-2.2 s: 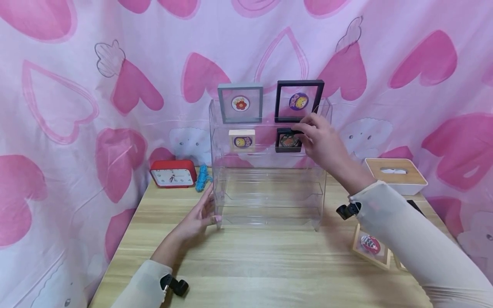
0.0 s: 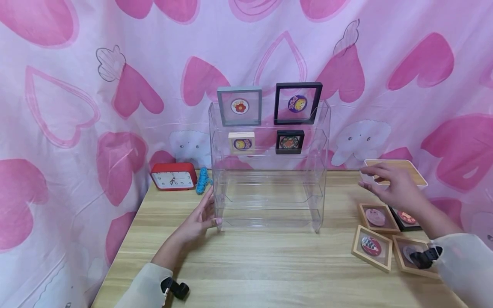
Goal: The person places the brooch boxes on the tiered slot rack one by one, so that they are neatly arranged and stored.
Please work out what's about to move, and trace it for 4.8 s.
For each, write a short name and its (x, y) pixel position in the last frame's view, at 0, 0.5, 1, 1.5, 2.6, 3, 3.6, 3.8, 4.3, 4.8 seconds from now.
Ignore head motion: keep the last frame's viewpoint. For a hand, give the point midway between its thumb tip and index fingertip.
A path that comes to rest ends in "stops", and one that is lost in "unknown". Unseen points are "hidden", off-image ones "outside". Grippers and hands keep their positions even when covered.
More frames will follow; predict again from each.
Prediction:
wooden box with white brooch: (376, 217) (376, 217) (376, 217) (376, 216) (371, 206) (365, 188) (337, 167) (321, 165) (278, 161) (255, 165)
right hand: (363, 180) (379, 200) (385, 209) (381, 207) (386, 197) (382, 180) (350, 155) (335, 154) (290, 154) (264, 160)

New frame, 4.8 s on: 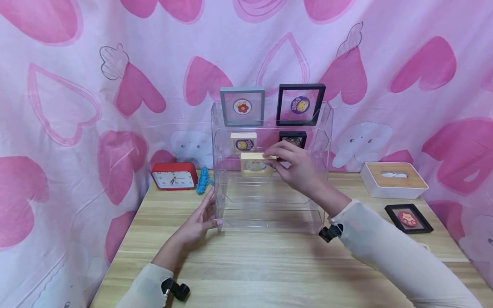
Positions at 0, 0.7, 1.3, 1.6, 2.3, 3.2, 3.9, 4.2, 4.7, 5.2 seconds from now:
wooden box with white brooch: (257, 165) (248, 169) stops
black box with red and yellow brooch: (408, 218) (408, 218) (408, 218) (408, 218) (408, 218) (408, 218) (408, 218) (408, 218) (408, 218) (418, 220)
right hand: (266, 161) (258, 163) (257, 162) (257, 163) (256, 163) (326, 163) (377, 178) (388, 188) (411, 202) (414, 208)

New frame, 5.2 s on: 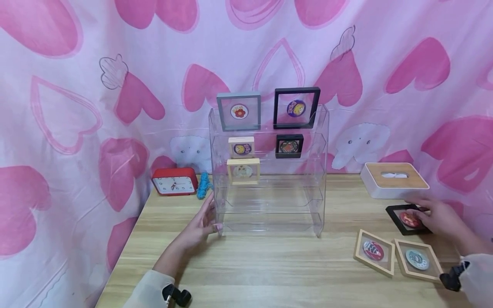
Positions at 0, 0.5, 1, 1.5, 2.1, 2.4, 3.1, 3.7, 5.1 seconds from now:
black box with red and yellow brooch: (410, 219) (409, 220) (410, 221) (410, 216) (391, 200) (370, 191) (316, 169) (294, 166) (291, 171)
right hand: (415, 209) (416, 211) (418, 210) (424, 205) (406, 189) (386, 181) (334, 163) (308, 161) (327, 169)

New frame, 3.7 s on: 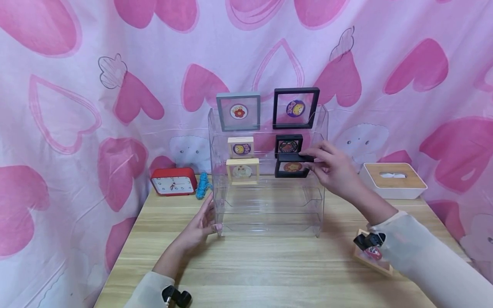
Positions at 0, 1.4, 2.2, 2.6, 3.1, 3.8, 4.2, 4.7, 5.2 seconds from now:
wooden box with teal brooch: (414, 260) (414, 260) (414, 260) (414, 260) (414, 260) (418, 259) (421, 250) (404, 228) (367, 211)
right hand: (307, 161) (326, 169) (369, 199) (392, 222) (420, 247) (425, 246) (434, 240) (421, 219) (386, 203)

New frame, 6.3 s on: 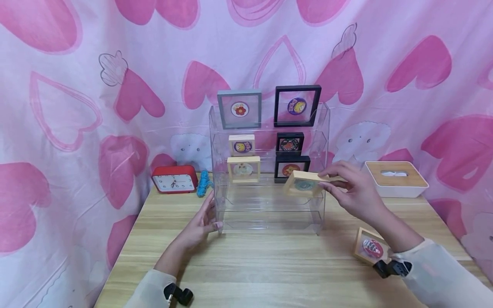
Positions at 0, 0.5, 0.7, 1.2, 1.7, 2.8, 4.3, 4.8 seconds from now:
wooden box with teal brooch: (305, 185) (298, 190) (295, 192) stops
right hand: (323, 184) (313, 187) (309, 190) (305, 193) (307, 190) (363, 205) (386, 244) (389, 242)

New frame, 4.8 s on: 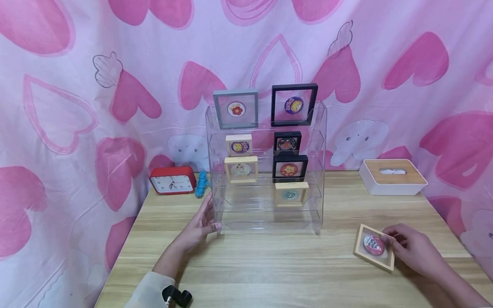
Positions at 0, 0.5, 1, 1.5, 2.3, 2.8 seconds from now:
wooden box with red and white brooch: (374, 246) (370, 235) (359, 222) (341, 208) (305, 197) (273, 191)
right hand: (388, 240) (387, 228) (376, 216) (359, 201) (319, 189) (286, 183)

